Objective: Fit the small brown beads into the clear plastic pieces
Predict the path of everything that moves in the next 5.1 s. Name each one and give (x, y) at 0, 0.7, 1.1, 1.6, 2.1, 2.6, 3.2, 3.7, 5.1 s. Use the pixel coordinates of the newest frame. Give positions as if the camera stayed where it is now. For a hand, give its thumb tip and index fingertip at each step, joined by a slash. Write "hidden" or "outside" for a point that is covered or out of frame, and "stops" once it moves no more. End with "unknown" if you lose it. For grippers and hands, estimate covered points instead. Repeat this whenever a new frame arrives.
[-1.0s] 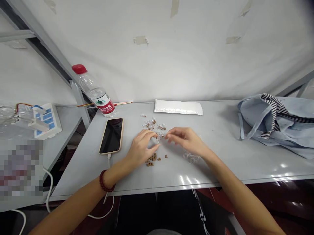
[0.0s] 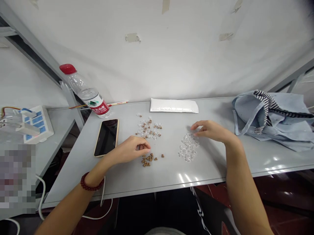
small brown bead: (162, 155) hidden hidden (160, 143) (162, 146) (163, 148) (160, 145) hidden hidden
clear plastic piece: hidden hidden (196, 135) (181, 135) (165, 146) (165, 148) (160, 147) (159, 149) hidden
left hand: (150, 150)/(151, 152) (163, 157)/(164, 157) (161, 153)/(163, 154) (158, 145)/(160, 144) (162, 148)/(163, 147) (163, 151)/(163, 148) (161, 150)/(162, 144) (158, 149)/(157, 150) (152, 155)/(153, 159)
right hand: (195, 134)/(192, 132) (194, 134)/(193, 130) (195, 137)/(195, 137) (183, 137)/(182, 137) (169, 149)/(167, 146) (166, 148)/(161, 148) (162, 144)/(154, 141) (161, 147)/(156, 140) (185, 131)/(179, 132)

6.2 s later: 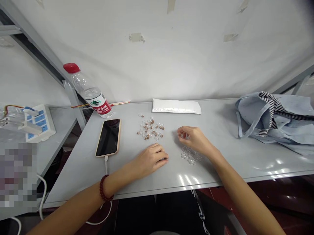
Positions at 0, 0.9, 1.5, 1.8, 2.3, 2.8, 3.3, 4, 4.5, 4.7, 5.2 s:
clear plastic piece: (179, 136) (163, 144) (164, 147) (162, 149) hidden hidden hidden hidden hidden hidden hidden
clear plastic piece: hidden hidden hidden hidden hidden hidden (186, 139) (163, 142) (162, 147) stops
left hand: (167, 161)/(168, 161) (158, 145)/(161, 146) (167, 151)/(165, 143) (162, 148)/(163, 144) (152, 136)/(155, 128) (154, 158)/(156, 159) (156, 156)/(153, 158) (161, 146)/(160, 146) (162, 148)/(162, 149) (160, 147)/(164, 146) (163, 150)/(167, 141)
right hand: (181, 138)/(179, 137) (166, 145)/(162, 147) (166, 148)/(163, 151) (165, 148)/(162, 151) (188, 131)/(188, 134) (192, 145)/(189, 140) (188, 140)/(187, 140) (167, 145)/(161, 144) (166, 147)/(159, 149) (165, 147)/(160, 149) (163, 147)/(161, 145)

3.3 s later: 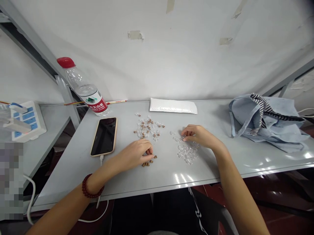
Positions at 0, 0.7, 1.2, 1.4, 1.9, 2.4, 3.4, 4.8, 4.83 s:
clear plastic piece: (183, 138) (160, 141) (160, 145) (159, 145) (160, 146) (157, 140) hidden hidden hidden
clear plastic piece: hidden hidden hidden hidden hidden hidden (176, 127) (160, 144) (160, 144)
left hand: (153, 155)/(150, 157) (158, 144)/(157, 144) (159, 146)/(159, 147) (158, 145)/(161, 145) (160, 148)/(164, 140) (159, 145)/(160, 138) (156, 159)/(159, 154) (158, 144)/(162, 144) (157, 144)/(161, 144)
right hand: (184, 138)/(183, 139) (165, 143)/(158, 143) (163, 146)/(156, 148) (162, 146)/(157, 147) (161, 146)/(158, 144) (169, 133)/(173, 130) (178, 130)/(177, 126) (161, 147)/(161, 147) (161, 147)/(161, 147)

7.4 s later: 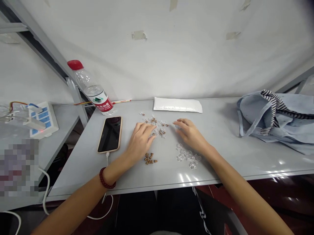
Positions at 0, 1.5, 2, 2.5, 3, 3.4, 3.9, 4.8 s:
left hand: (155, 135)/(158, 128) (163, 141)/(165, 143) (163, 142)/(165, 144) (166, 147)/(169, 143) (163, 145)/(162, 144) (153, 134)/(158, 127) (159, 163)/(161, 163) (158, 162)/(159, 162)
right hand: (177, 129)/(172, 124) (166, 142)/(165, 142) (166, 144)/(159, 142) (166, 144)/(162, 146) (165, 144)/(160, 145) (182, 136)/(181, 136) (182, 146)/(176, 146) (175, 138)/(171, 140)

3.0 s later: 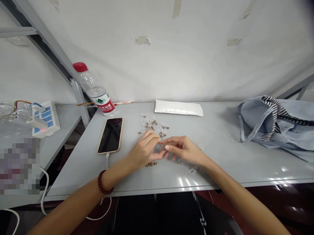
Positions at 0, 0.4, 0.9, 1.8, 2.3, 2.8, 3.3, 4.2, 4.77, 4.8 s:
clear plastic piece: hidden hidden hidden (172, 139) (166, 144) (165, 150) (165, 151) hidden hidden hidden
left hand: (162, 148)/(162, 147) (153, 137)/(159, 129) (158, 166)/(161, 166) (157, 165)/(158, 165) (161, 152)/(161, 155) (166, 152)/(164, 153) (167, 152)/(163, 154) (146, 154)/(149, 156) (151, 164)/(152, 165) (151, 164)/(152, 165)
right hand: (165, 147)/(160, 148) (182, 139)/(181, 139) (181, 149)/(176, 150) (175, 142)/(171, 143) (171, 143)/(164, 144) (171, 148)/(162, 150) (173, 151)/(162, 154) (191, 163)/(183, 156) (172, 164)/(170, 146) (172, 163)/(169, 146)

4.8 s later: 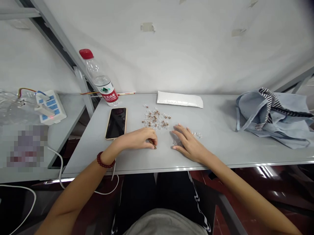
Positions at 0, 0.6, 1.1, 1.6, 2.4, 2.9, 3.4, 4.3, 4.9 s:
clear plastic piece: hidden hidden (168, 139) (164, 120) (166, 124) (164, 126) (164, 128) hidden hidden
left hand: (155, 148)/(156, 149) (156, 147)/(156, 148) (160, 138)/(160, 139) (159, 129)/(157, 131) (161, 126)/(162, 126) (162, 125)/(164, 125) (165, 132)/(169, 124) (148, 126)/(149, 125) (148, 135)/(147, 137)
right hand: (173, 148)/(171, 133) (176, 146)/(171, 140) (169, 141)/(167, 140) (169, 120)/(164, 120) (168, 125)/(170, 122) (166, 126)/(165, 125) (164, 128)/(163, 129) (169, 117)/(168, 118) (176, 137)/(175, 136)

